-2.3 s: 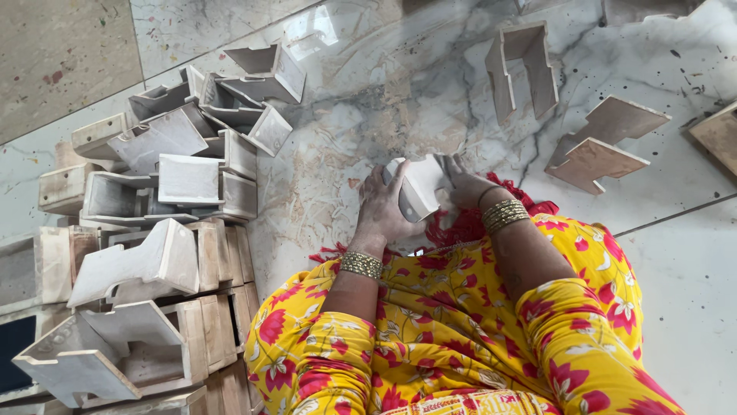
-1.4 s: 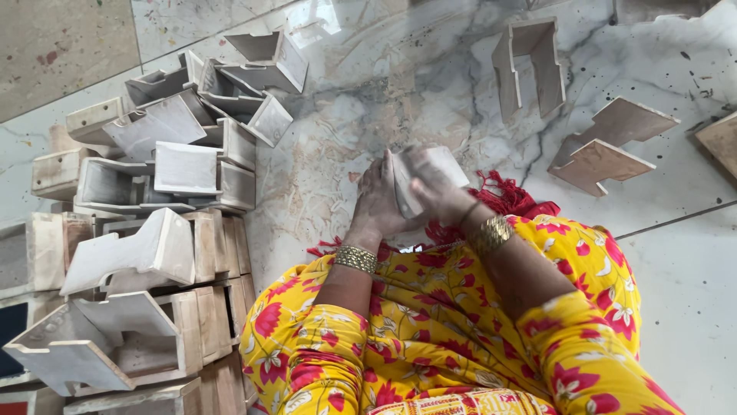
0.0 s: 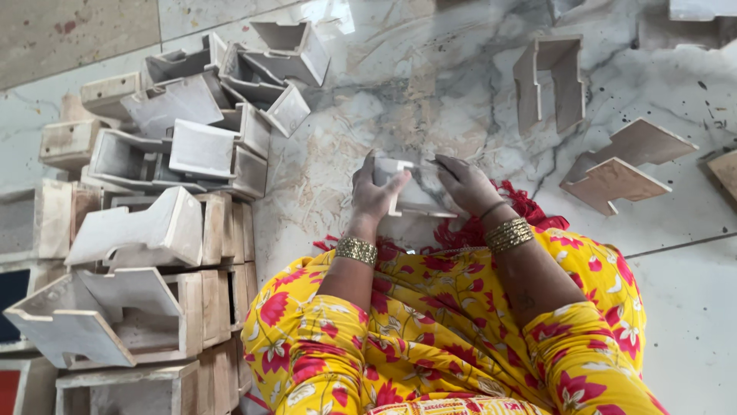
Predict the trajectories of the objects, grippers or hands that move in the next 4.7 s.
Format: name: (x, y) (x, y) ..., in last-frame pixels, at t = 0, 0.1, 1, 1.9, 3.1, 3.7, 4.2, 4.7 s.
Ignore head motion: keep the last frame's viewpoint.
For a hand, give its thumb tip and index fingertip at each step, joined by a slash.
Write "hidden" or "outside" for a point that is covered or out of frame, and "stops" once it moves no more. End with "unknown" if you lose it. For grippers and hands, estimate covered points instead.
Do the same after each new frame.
white U-shaped wooden holder: (412, 189) (409, 183) (427, 188) (397, 183) (395, 192) (401, 188) (414, 180) (425, 178)
dark sandpaper piece: (438, 165) (428, 167) (458, 161) hidden hidden hidden hidden hidden
left hand: (410, 176)/(375, 149) (402, 166)/(368, 153) (431, 174)/(404, 152) (409, 169)/(385, 158) (381, 160)/(374, 164) (374, 154)/(376, 160) (394, 147)/(388, 152) (414, 146)/(403, 156)
right hand: (442, 173)/(438, 155) (447, 192)/(431, 163) (456, 195)/(458, 141) (418, 198)/(422, 161) (405, 219)/(398, 183) (405, 201)/(399, 167) (417, 194)/(416, 153) (431, 178)/(436, 162)

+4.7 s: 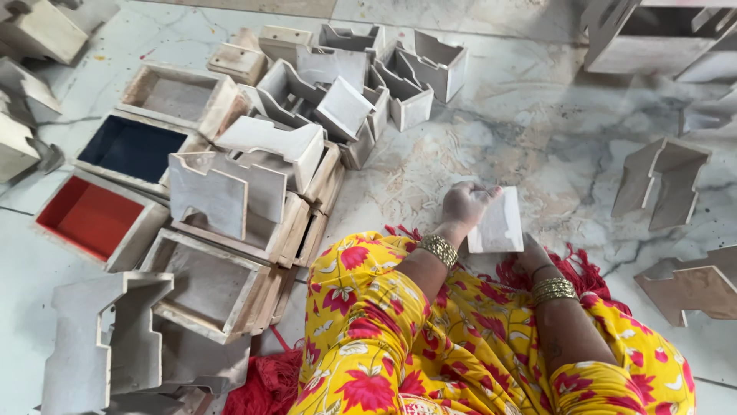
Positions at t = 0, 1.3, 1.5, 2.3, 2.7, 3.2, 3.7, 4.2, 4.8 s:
white U-shaped wooden holder: (496, 220) (431, 81) (439, 83) (460, 97) (458, 105) (451, 148) (377, 167) (362, 183) (362, 184)
dark sandpaper piece: hidden (473, 266) (472, 267) (469, 268) (471, 271) (470, 262) (463, 253) (556, 230) (587, 215)
left hand: (500, 188)/(483, 193) (448, 129)/(445, 118) (455, 117)/(444, 113) (465, 140)/(458, 132) (465, 149)/(466, 139) (456, 183)/(454, 179) (377, 211)/(362, 198) (345, 206)/(338, 191) (464, 264)/(462, 240)
right hand: (500, 224)/(507, 213) (464, 277)/(474, 252) (463, 279)/(473, 252) (459, 282)/(469, 253) (462, 285)/(471, 255) (463, 279)/(471, 250) (450, 272)/(461, 240) (545, 246)/(565, 217) (569, 211)/(601, 203)

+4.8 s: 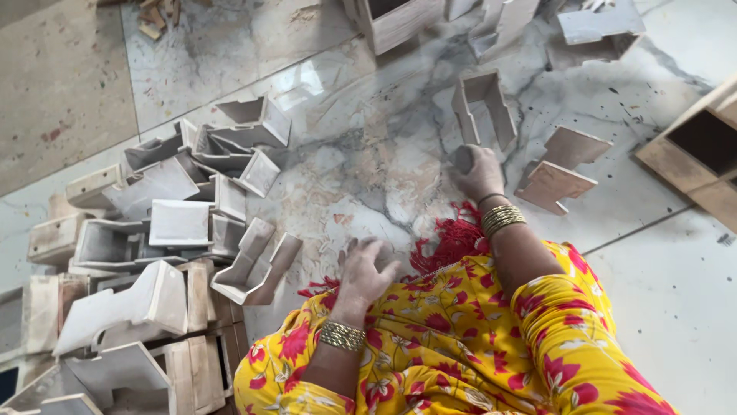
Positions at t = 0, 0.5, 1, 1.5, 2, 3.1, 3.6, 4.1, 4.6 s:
white U-shaped wooden holder: (485, 110) (485, 112) (477, 113) (380, 214) (374, 223) (372, 218) (357, 220) (359, 206) (364, 211)
dark sandpaper piece: (463, 159) (494, 146) (484, 132) (432, 175) hidden hidden (397, 194) (413, 176) (396, 195)
left hand: (396, 267)/(383, 246) (395, 255)/(386, 238) (396, 256)/(386, 236) (333, 216)/(357, 215) (337, 219)/(350, 218) (330, 217)/(337, 219) (352, 221)/(339, 224) (368, 236)/(327, 200) (378, 239)/(335, 198)
right hand: (448, 165)/(467, 142) (482, 142)/(499, 120) (469, 131)/(486, 106) (419, 180)/(408, 162) (366, 243)/(358, 211) (352, 234)/(345, 202) (388, 195)/(397, 182) (399, 175)/(400, 164) (395, 182)/(391, 180)

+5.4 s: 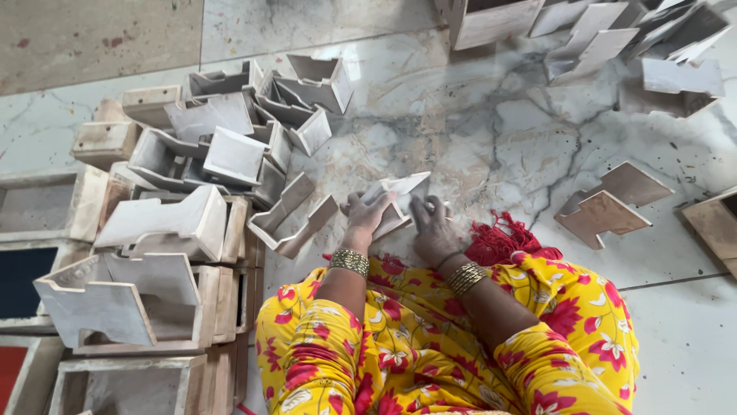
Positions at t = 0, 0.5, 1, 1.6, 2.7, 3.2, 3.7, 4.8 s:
white U-shaped wooden holder: (395, 202) (401, 198) (403, 213) (401, 226) (420, 210) (430, 206) (427, 210) (434, 223)
dark sandpaper piece: (421, 198) (408, 210) (414, 216) (399, 244) hidden hidden hidden hidden
left hand: (393, 194)/(360, 193) (398, 192)/(369, 185) (397, 192)/(381, 186) (381, 186)/(370, 186) (396, 214)/(403, 212) (413, 228)/(413, 215) (419, 218)/(408, 193) (410, 232)/(424, 212)
right hand: (428, 234)/(414, 197) (420, 227)/(409, 199) (414, 239)/(405, 212) (401, 269)/(386, 237) (407, 230)/(424, 193) (411, 252)/(408, 210) (395, 255)/(394, 207) (400, 261)/(398, 215)

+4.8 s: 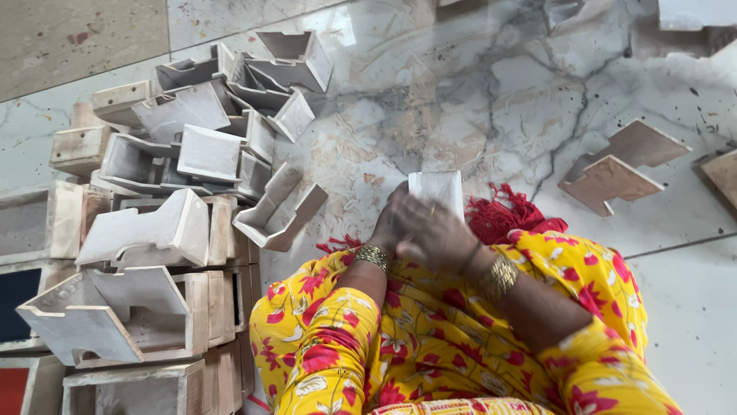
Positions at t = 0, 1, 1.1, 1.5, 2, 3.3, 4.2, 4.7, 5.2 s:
white U-shaped wooden holder: (435, 197) (431, 196) (429, 187) (423, 199) (402, 213) (378, 195) (385, 202) (383, 196) (381, 196)
dark sandpaper piece: hidden hidden hidden (440, 182) (423, 194) (419, 197) hidden hidden hidden
left hand: (411, 208)/(424, 186) (424, 218)/(421, 183) (427, 216)/(428, 180) (402, 188)/(401, 184) (390, 176)/(378, 177) (353, 167)/(353, 176) stops
right hand: (398, 243)/(393, 195) (388, 253)/(392, 205) (400, 231)/(409, 191) (438, 194)/(441, 160) (432, 212)/(426, 179) (408, 216)/(416, 173) (408, 227)/(392, 188) (413, 217)/(399, 183) (413, 225)/(396, 190)

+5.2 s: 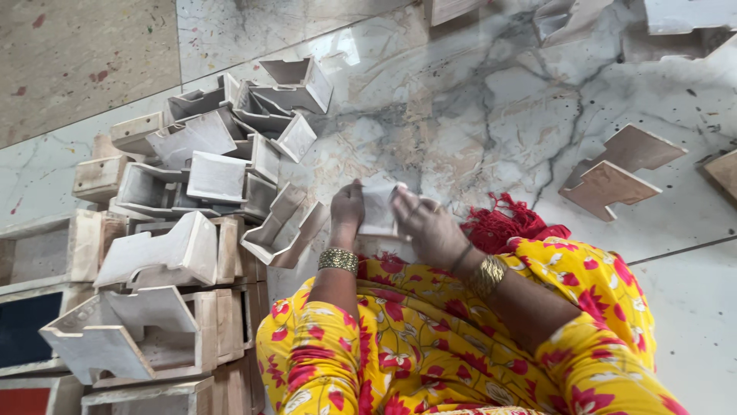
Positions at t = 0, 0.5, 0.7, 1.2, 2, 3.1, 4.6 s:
white U-shaped wooden holder: (386, 210) (387, 210) (386, 203) (386, 197) (414, 199) (393, 227) (402, 226)
dark sandpaper piece: hidden hidden (414, 191) (420, 196) (446, 182) (422, 202) (394, 222)
left hand: (359, 180)/(363, 190) (353, 181)/(356, 192) (349, 178)/(354, 186) (350, 176)/(350, 186) (383, 192)/(375, 205) (367, 185)/(372, 195) (372, 181)/(376, 190)
right hand: (418, 237)/(400, 203) (424, 242)/(399, 206) (433, 223)/(411, 184) (441, 224)/(424, 181) (434, 205)/(447, 160) (431, 237)/(413, 193) (413, 261)/(382, 228)

